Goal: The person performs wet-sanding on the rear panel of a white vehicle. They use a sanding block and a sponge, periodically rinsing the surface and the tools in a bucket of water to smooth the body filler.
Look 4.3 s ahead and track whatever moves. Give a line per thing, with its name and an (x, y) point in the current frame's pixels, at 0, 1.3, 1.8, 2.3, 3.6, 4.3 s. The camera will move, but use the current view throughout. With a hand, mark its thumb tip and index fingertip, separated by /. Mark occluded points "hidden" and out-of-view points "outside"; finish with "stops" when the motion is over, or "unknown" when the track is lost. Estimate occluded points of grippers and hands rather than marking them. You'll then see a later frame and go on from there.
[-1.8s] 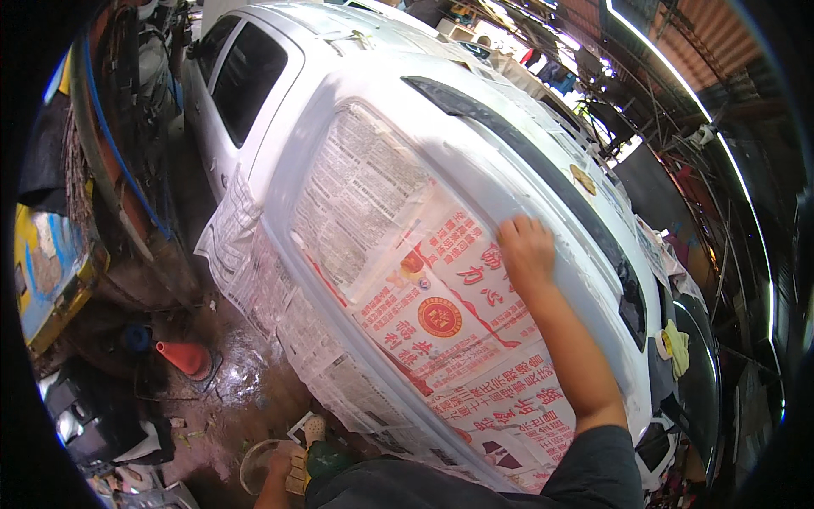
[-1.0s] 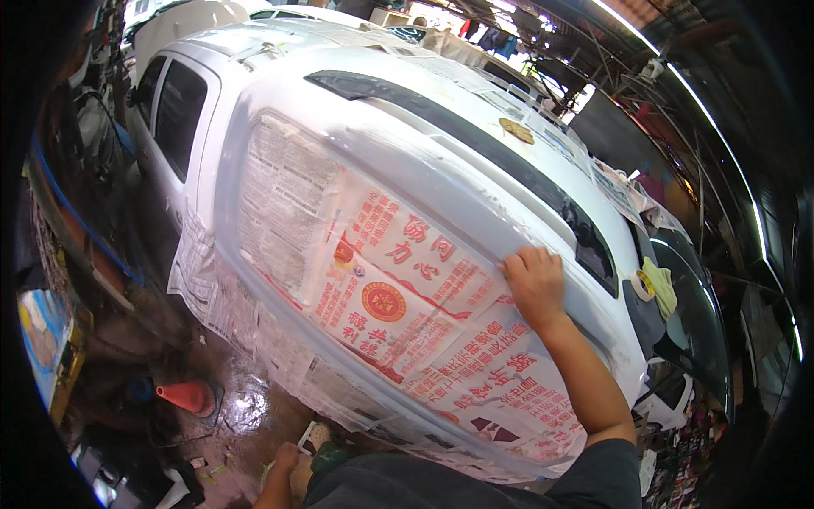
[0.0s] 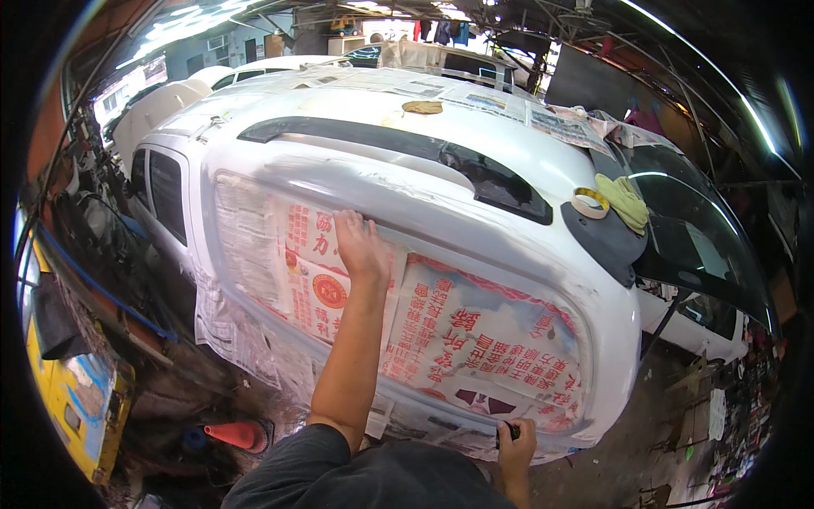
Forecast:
dark sandpaper sheet: (510, 431) (532, 435) (531, 451) (455, 495) (473, 494) hidden
left hand: (334, 215)/(347, 211) (515, 431)/(537, 418) (518, 447)/(516, 446) (426, 493)/(425, 484) (416, 501)/(425, 495) (391, 449)/(396, 443)
right hand: (500, 426)/(509, 427) (534, 426)/(534, 417) (534, 451)/(530, 443) (452, 491)/(451, 493) (469, 495)/(473, 497) outside

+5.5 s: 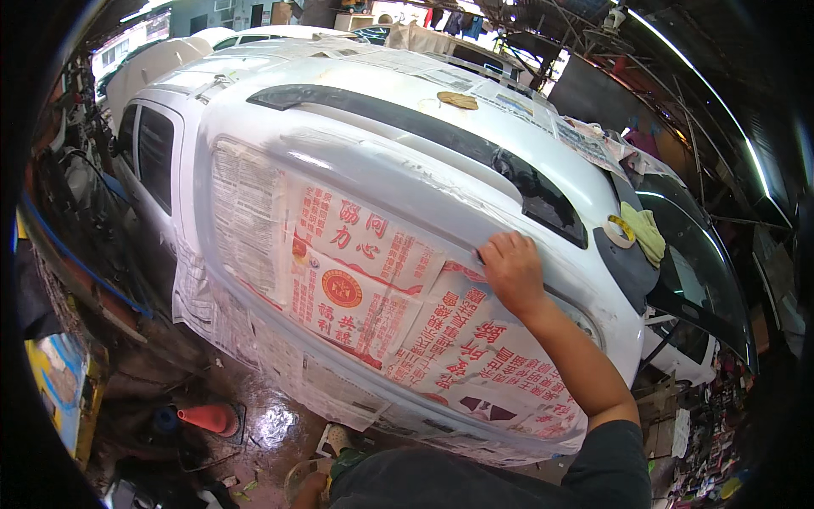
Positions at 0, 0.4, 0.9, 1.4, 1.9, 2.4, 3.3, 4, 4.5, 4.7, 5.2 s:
dark sandpaper sheet: (481, 256) (475, 254) (409, 221) (298, 172) hidden hidden (437, 389) (476, 411) (342, 176) (413, 197) (346, 152)
small thin sanding block: hidden hidden hidden hidden hidden hidden hidden hidden (573, 296) (566, 241) (550, 241)
left hand: (327, 474)/(329, 474) (316, 446)/(314, 442) (309, 462)/(308, 464) (309, 453)/(312, 453) (306, 467)/(306, 465) (293, 453)/(292, 451) (413, 378)/(431, 377) (478, 412)/(484, 398) (353, 181)/(330, 152) (441, 226)/(426, 183) (363, 169)/(346, 138)
right hand: (466, 250)/(468, 247) (478, 254)/(484, 252) (415, 226)/(417, 222) (308, 173)/(309, 170) (274, 156)/(274, 154) (345, 188)/(343, 184) (442, 389)/(443, 376) (501, 400)/(502, 392) (571, 290)/(569, 273) (565, 234)/(561, 220) (548, 231)/(541, 225)

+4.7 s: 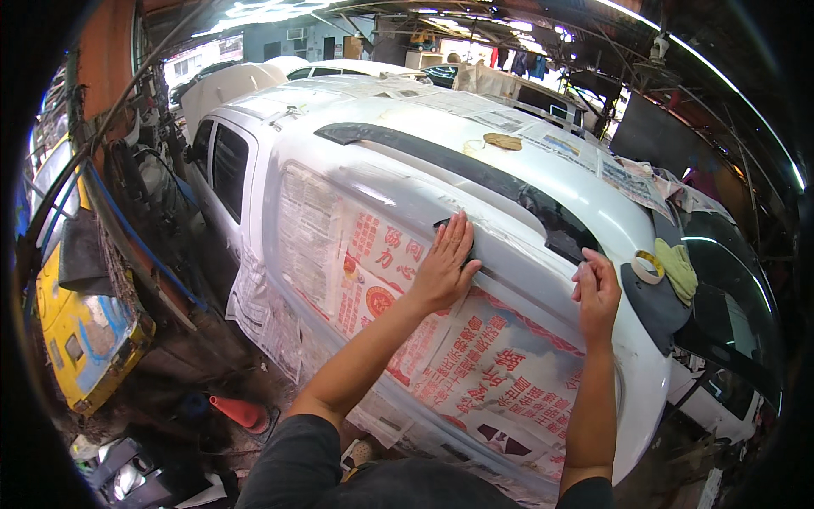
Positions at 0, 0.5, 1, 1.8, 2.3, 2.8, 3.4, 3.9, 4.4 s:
dark sandpaper sheet: (448, 229) (395, 186) (334, 166) (370, 182) (353, 175) (335, 168) (392, 186) (323, 165) (360, 184)
small thin sanding block: (585, 276) (570, 276) (571, 272) (577, 275) (580, 277) (574, 269) (580, 275) (570, 268) (576, 271)
left hand: (472, 257)/(460, 217) (408, 202)/(396, 174) (345, 165)/(328, 154) (381, 184)/(361, 168) (371, 183)/(358, 163) (349, 168)/(336, 154) (398, 194)/(387, 171) (332, 163)/(315, 152) (376, 190)/(360, 166)
right hand: (584, 268)/(581, 255) (569, 266)/(563, 260) (569, 262)/(563, 252) (576, 265)/(572, 254) (582, 261)/(577, 252) (577, 254)/(570, 246) (579, 265)/(574, 256) (571, 257)/(565, 249) (578, 259)/(572, 251)

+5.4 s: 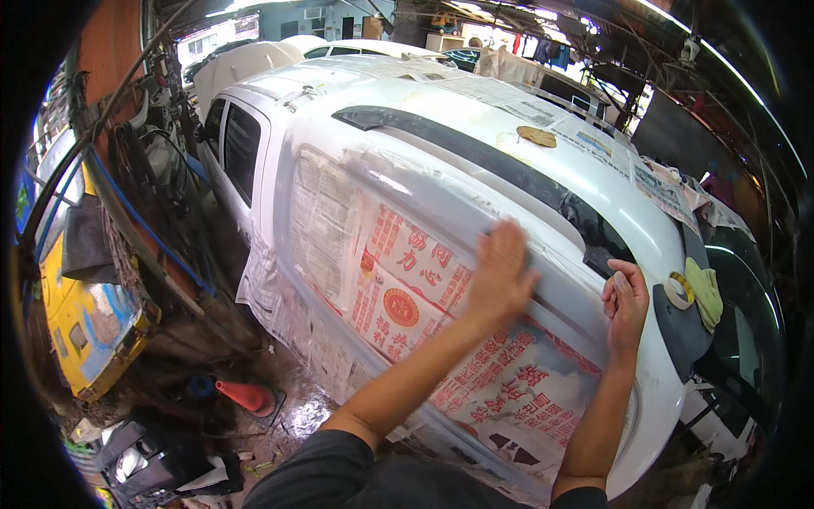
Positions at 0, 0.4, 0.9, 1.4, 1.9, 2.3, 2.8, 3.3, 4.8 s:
dark sandpaper sheet: (506, 248) (523, 268) (577, 315) (604, 339) (626, 367) (620, 370) (606, 356) (548, 440) (637, 359)
small thin sanding block: (617, 288) (620, 288) (577, 358) (526, 418) (476, 464) (481, 463) (488, 465) hidden hidden
left hand: (534, 274)/(517, 229) (553, 303)/(541, 257) (583, 362)/(598, 318) (597, 385)/(622, 348) (613, 407)/(643, 375) (598, 409)/(631, 383) (581, 390)/(616, 368) (553, 446)/(580, 415) (353, 440)/(351, 445)
right hand: (619, 275)/(611, 265) (632, 268)/(612, 262) (527, 443)/(514, 435) (491, 469)/(482, 460) (488, 471)/(483, 456) (489, 476)/(487, 459) (493, 473)/(490, 458) (553, 450)/(545, 424) (625, 362)/(642, 353)

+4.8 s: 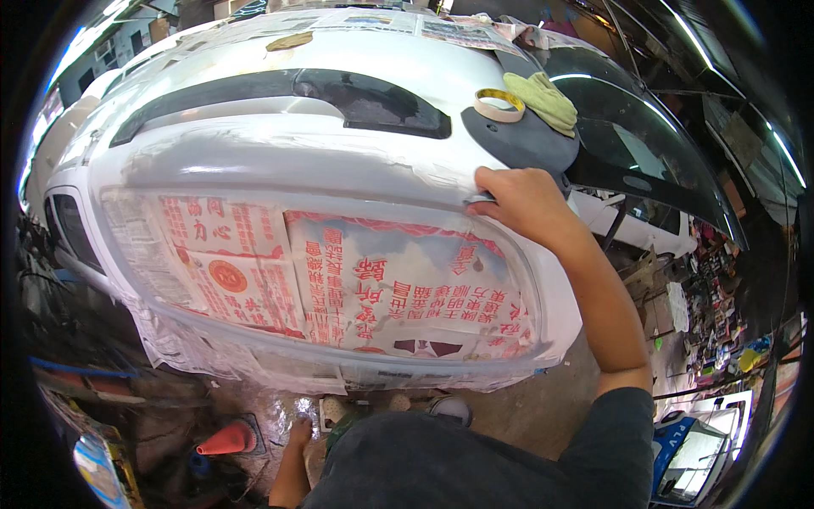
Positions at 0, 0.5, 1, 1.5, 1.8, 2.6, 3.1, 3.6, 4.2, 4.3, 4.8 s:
dark sandpaper sheet: (481, 197) (448, 193) (411, 207) (448, 215) (422, 207) (312, 185) (267, 174) (315, 178) (485, 205) (497, 217) (456, 390)
left hand: (309, 418)/(312, 422) (313, 423)/(313, 426) (313, 421)/(313, 425) (306, 421)/(306, 425) (304, 421)/(305, 427) (311, 412)/(312, 415) (311, 402)/(312, 401) (303, 390)/(303, 381) (331, 342)/(329, 327) (319, 309)/(315, 291) (322, 188)/(319, 95)
right hand: (466, 207)/(483, 188) (443, 203)/(457, 184) (425, 199)/(430, 199) (460, 210)/(466, 210) (442, 202)/(446, 202) (326, 182)/(328, 173) (284, 178)/(291, 166) (318, 189)/(321, 168) (481, 213)/(498, 196) (487, 231)/(509, 215) (447, 392)/(459, 383)

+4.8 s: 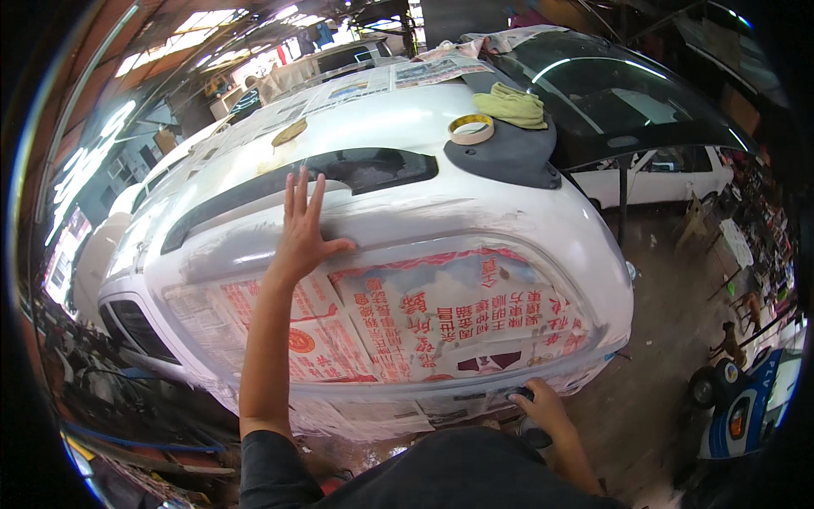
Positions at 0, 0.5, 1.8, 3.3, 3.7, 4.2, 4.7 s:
dark sandpaper sheet: (523, 393) (526, 383) (485, 366) (520, 325) (530, 332) (550, 335) (557, 337)
left hand: (354, 249)/(324, 177) (457, 228)/(436, 153) (337, 261)/(297, 252) (350, 258)/(313, 257) (413, 255)/(362, 248) (484, 257)/(426, 236) (526, 266)/(477, 233)
right hand: (513, 397)/(525, 386) (521, 386)/(530, 378) (488, 365)/(490, 358) (545, 328)/(531, 312) (553, 332)/(536, 315) (573, 335)/(558, 317) (578, 340)/(568, 320)

